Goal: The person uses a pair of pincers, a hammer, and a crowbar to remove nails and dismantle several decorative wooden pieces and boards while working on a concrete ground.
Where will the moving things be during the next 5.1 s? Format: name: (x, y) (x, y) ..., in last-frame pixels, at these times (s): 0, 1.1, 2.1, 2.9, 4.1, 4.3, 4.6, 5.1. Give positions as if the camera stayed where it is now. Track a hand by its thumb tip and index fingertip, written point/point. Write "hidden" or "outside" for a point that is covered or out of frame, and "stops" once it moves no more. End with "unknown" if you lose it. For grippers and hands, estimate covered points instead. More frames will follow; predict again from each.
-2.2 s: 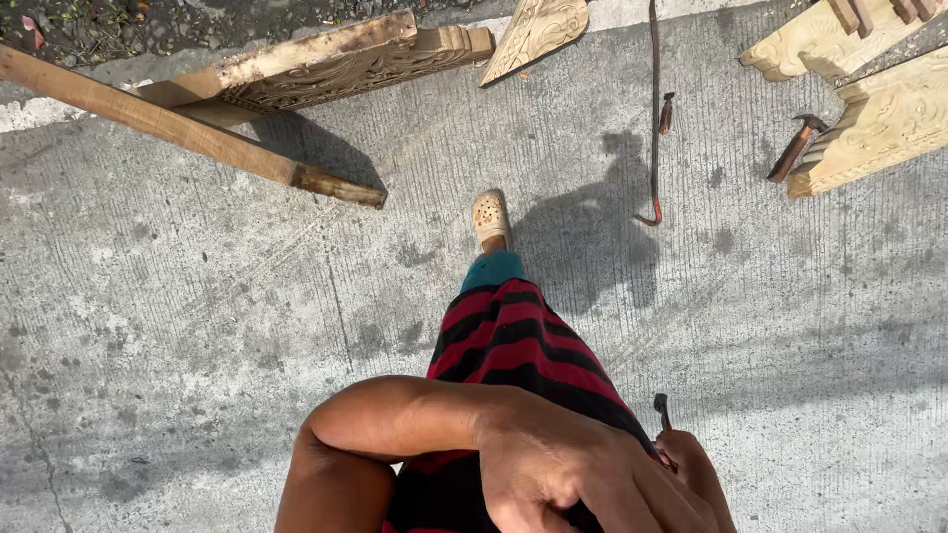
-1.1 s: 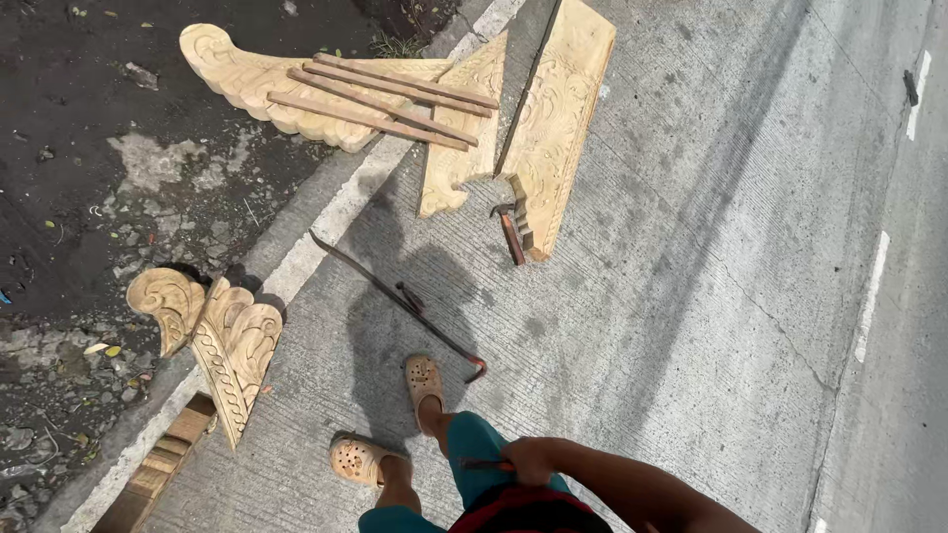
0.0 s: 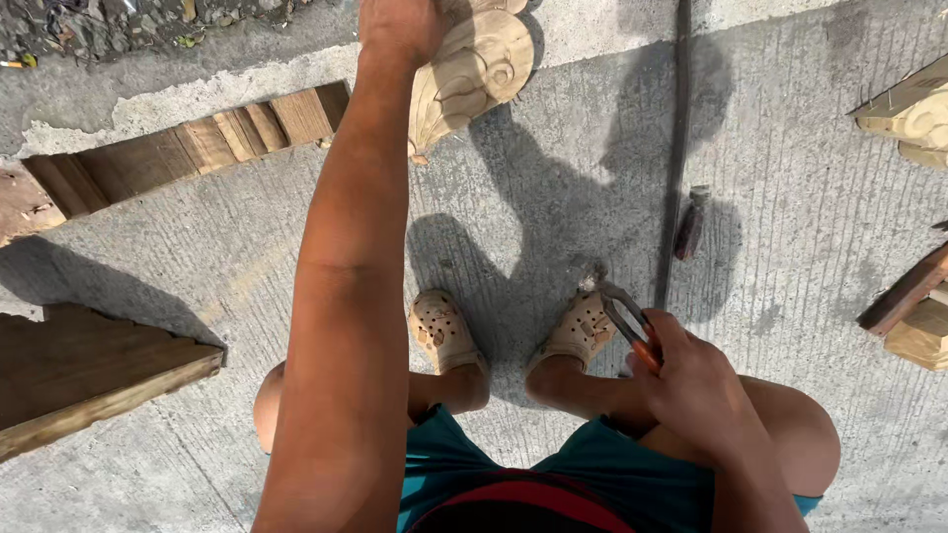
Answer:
orange-handled pincers: (628, 320) (637, 222) (606, 224) (592, 226) (523, 242) (523, 248) (513, 250) (499, 252)
leaf-carved wooden bracket: (459, 71) (448, 172) (460, 201) (462, 201) (342, 220) (337, 220) (338, 226) (339, 230)
left hand: (444, 24)/(427, 6) (505, 194)/(469, 144) (535, 200)/(533, 143) (436, 216)/(423, 175) (403, 241)/(443, 202) (411, 231)/(445, 197) (406, 240)/(440, 193) (408, 239)/(443, 191)
right hand: (637, 352)/(652, 317) (633, 283)/(648, 234) (611, 269)/(618, 265) (602, 267)/(597, 224) (551, 284)/(523, 235) (553, 275)/(513, 232) (557, 274)/(509, 235) (539, 280)/(512, 231)

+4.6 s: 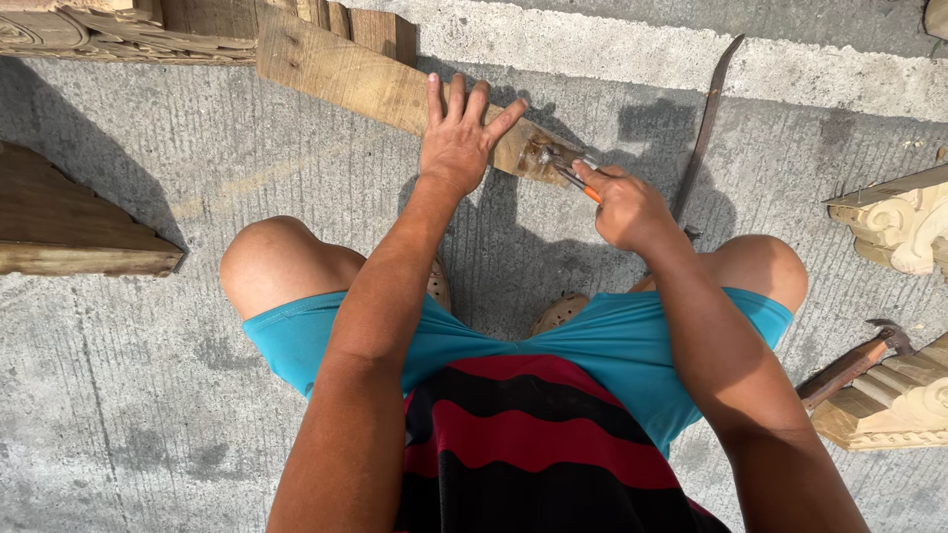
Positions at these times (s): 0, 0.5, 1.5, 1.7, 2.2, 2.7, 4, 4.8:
orange-handled pincers: (575, 173) (566, 166) (576, 181) (579, 183) (588, 168) (578, 149) (576, 146) (570, 141)
leaf-carved wooden bracket: (415, 99) (414, 104) (435, 103) (434, 121) (445, 124) (445, 138) (432, 137) (430, 128)
left hand: (471, 140)/(525, 97) (473, 139)/(529, 96) (455, 63)/(414, 67) (443, 69)/(411, 75) (430, 69)/(404, 76) (424, 85)/(404, 93) (406, 82)/(394, 94) (400, 75)/(391, 89)
right hand: (609, 206)/(575, 158) (600, 198)/(583, 151) (609, 200)/(601, 167) (614, 205)/(601, 162) (625, 191)/(599, 143) (614, 159)/(615, 148) (615, 162)/(618, 145) (606, 154)/(610, 142)

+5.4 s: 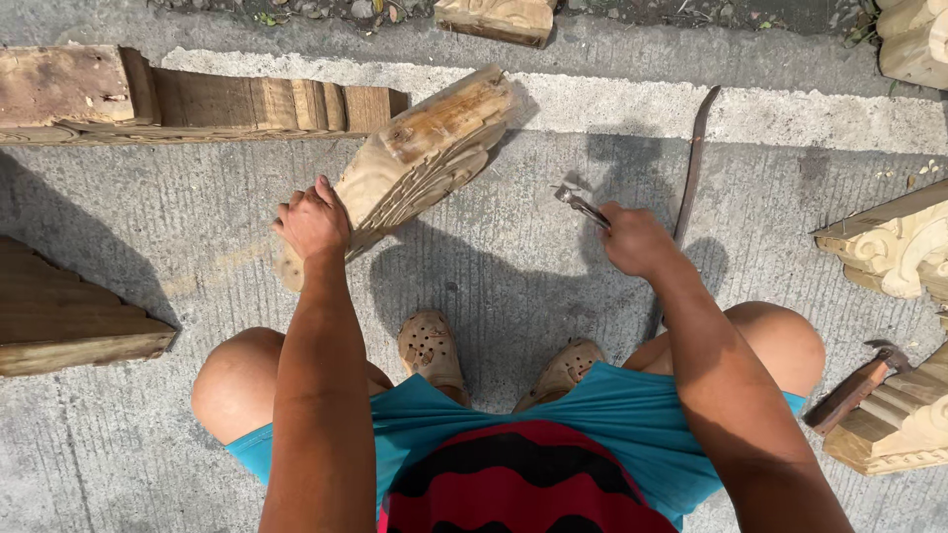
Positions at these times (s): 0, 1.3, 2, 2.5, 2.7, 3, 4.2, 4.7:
orange-handled pincers: (591, 212) (604, 224) (602, 224) (937, 133) outside (868, 247) (645, 216) (687, 310)
leaf-carved wooden bracket: (418, 166) (415, 168) (412, 172) (396, 164) (357, 167) (442, 170) (649, 163) (677, 235)
left hand: (322, 182)/(322, 193) (529, 223)/(541, 214) (399, 101)/(353, 61) (408, 130)/(352, 68) (405, 154)/(355, 105) (459, 144)/(412, 93) (722, 45)/(739, 68) (744, 186)/(785, 171)
right hand: (602, 232)/(602, 219) (616, 241)/(617, 246) (605, 260)/(614, 249) (903, 140)/(891, 138) outside (839, 250)/(825, 227) (622, 253)/(627, 257) (669, 359)/(683, 296)

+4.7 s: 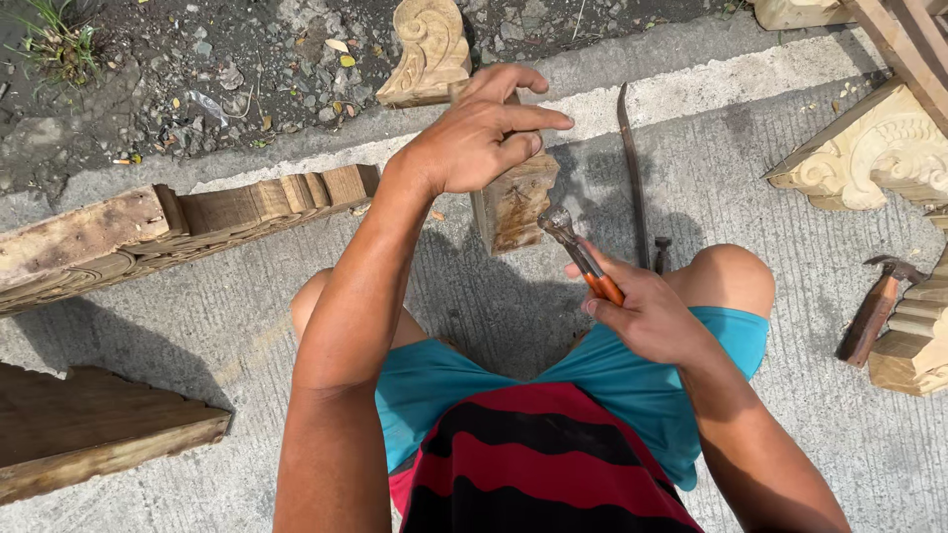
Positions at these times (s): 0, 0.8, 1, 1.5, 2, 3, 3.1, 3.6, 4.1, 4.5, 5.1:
orange-handled pincers: (584, 259) (647, 204) (649, 212) (647, 213) (678, 242) (518, 249) (489, 268) (523, 258) (573, 282) (916, 91) (731, 138)
leaf-carved wooden bracket: (512, 190) (486, 156) (489, 152) (499, 154) (512, 153) (479, 188) (461, 208) (478, 188) (483, 174) (522, 207) (594, 182)
left hand: (540, 140)/(566, 122) (543, 115)/(540, 112) (545, 123)/(549, 122) (562, 139)/(560, 143) (595, 157)/(588, 158) (458, 103)/(463, 126) (454, 120)/(458, 144) (476, 116)/(472, 126) (475, 87)/(465, 98) (501, 118)/(501, 123) (446, 195)/(441, 128)
right hand: (589, 306)/(575, 250) (667, 252)/(630, 183) (665, 262)/(643, 217) (658, 259)/(639, 225) (697, 284)/(704, 283) (521, 291)/(516, 268) (499, 284)/(498, 255) (531, 278)/(528, 234) (570, 312)/(563, 282) (858, 138)/(868, 78) (689, 176)/(694, 175)

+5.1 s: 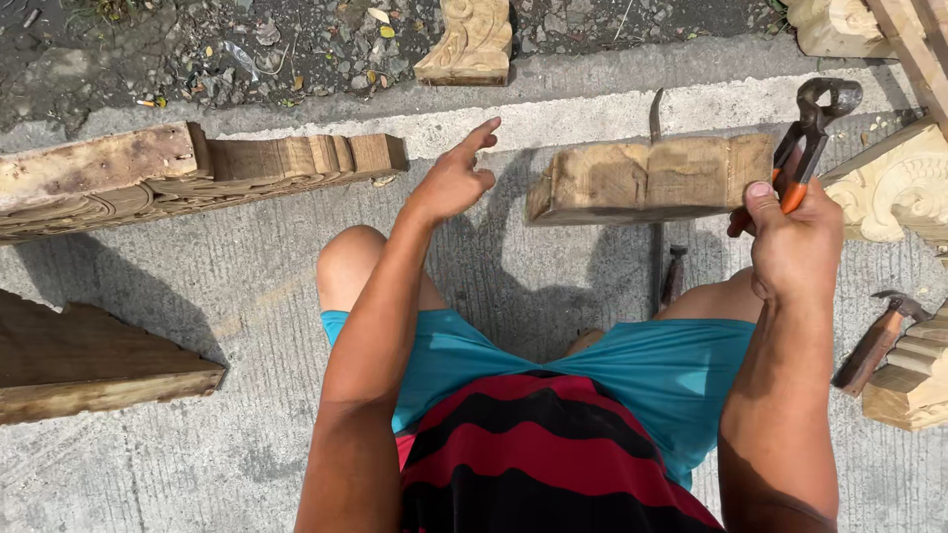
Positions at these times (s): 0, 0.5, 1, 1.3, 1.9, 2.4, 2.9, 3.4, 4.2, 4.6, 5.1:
orange-handled pincers: (797, 154) (811, 178) (676, 202) (600, 210) (564, 189) (544, 176) (530, 177) (578, 177) (539, 175) (547, 166) (577, 205)
leaf-carved wooden bracket: (649, 179) (668, 198) (445, 195) (436, 213) (439, 236) (452, 234) (456, 236) (450, 224) (438, 223) (434, 219) (436, 231)
left hand: (492, 171)/(499, 102) (566, 238)/(574, 175) (491, 209)/(506, 178) (469, 229)/(471, 189) (506, 226)/(488, 181) (506, 219)/(497, 181) (502, 220)/(500, 181) (509, 232)/(501, 187) (496, 219)/(488, 176) (491, 222)/(486, 176) (493, 234)/(484, 187)
right hand: (747, 186)/(750, 187) (773, 201)/(773, 189) (678, 221)/(672, 208) (614, 242)/(615, 233) (589, 205)/(562, 196) (570, 190)/(566, 179) (557, 173)/(573, 174) (611, 189)/(575, 173) (561, 170)/(552, 176) (578, 160)/(577, 169) (593, 221)/(589, 212)

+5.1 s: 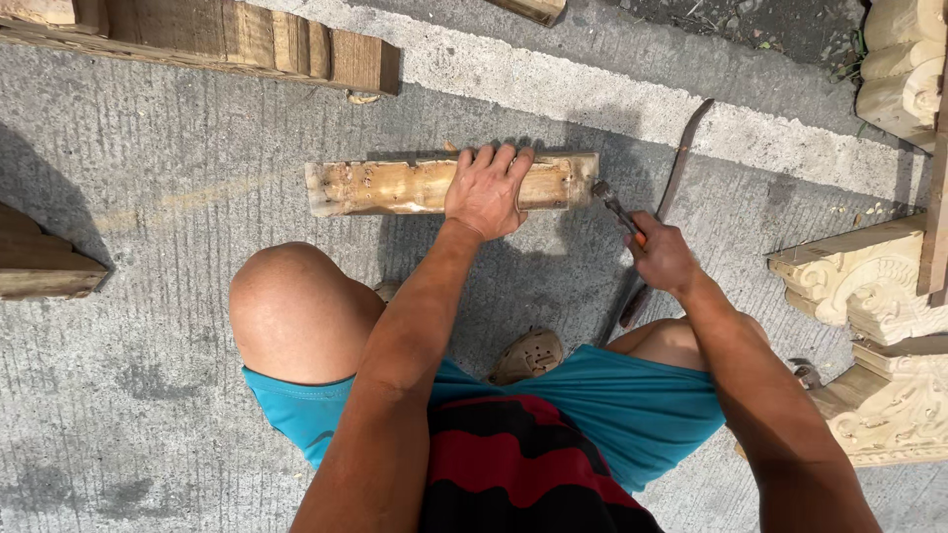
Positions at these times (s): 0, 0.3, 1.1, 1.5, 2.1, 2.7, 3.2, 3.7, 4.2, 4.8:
orange-handled pincers: (624, 216) (664, 202) (602, 112) (502, 133) (583, 104) (570, 160) (507, 85) (405, 4) outside (473, 23)
leaf-carved wooden bracket: (452, 184) (466, 178) (468, 151) (439, 154) (483, 173) (506, 174) (427, 111) (258, 10) (255, 18) (230, 27)
left hand: (518, 215)/(530, 153) (498, 215)/(489, 150) (431, 147)/(389, 107) (352, 147)/(365, 164) (447, 168)/(372, 129) (472, 197)/(479, 176) (379, 141)/(397, 27) (204, 31)/outside (213, 53)/(175, 10) (209, 68)/(131, 7)
right hand: (634, 244)/(632, 229) (664, 234)/(670, 226) (577, 147)/(587, 150) (510, 163)/(527, 146) (578, 141)/(596, 138) (556, 173)/(565, 191) (493, 117)/(493, 122) (383, 46)/(389, 46) (372, 18)/(381, 23) (454, 61)/(454, 57)

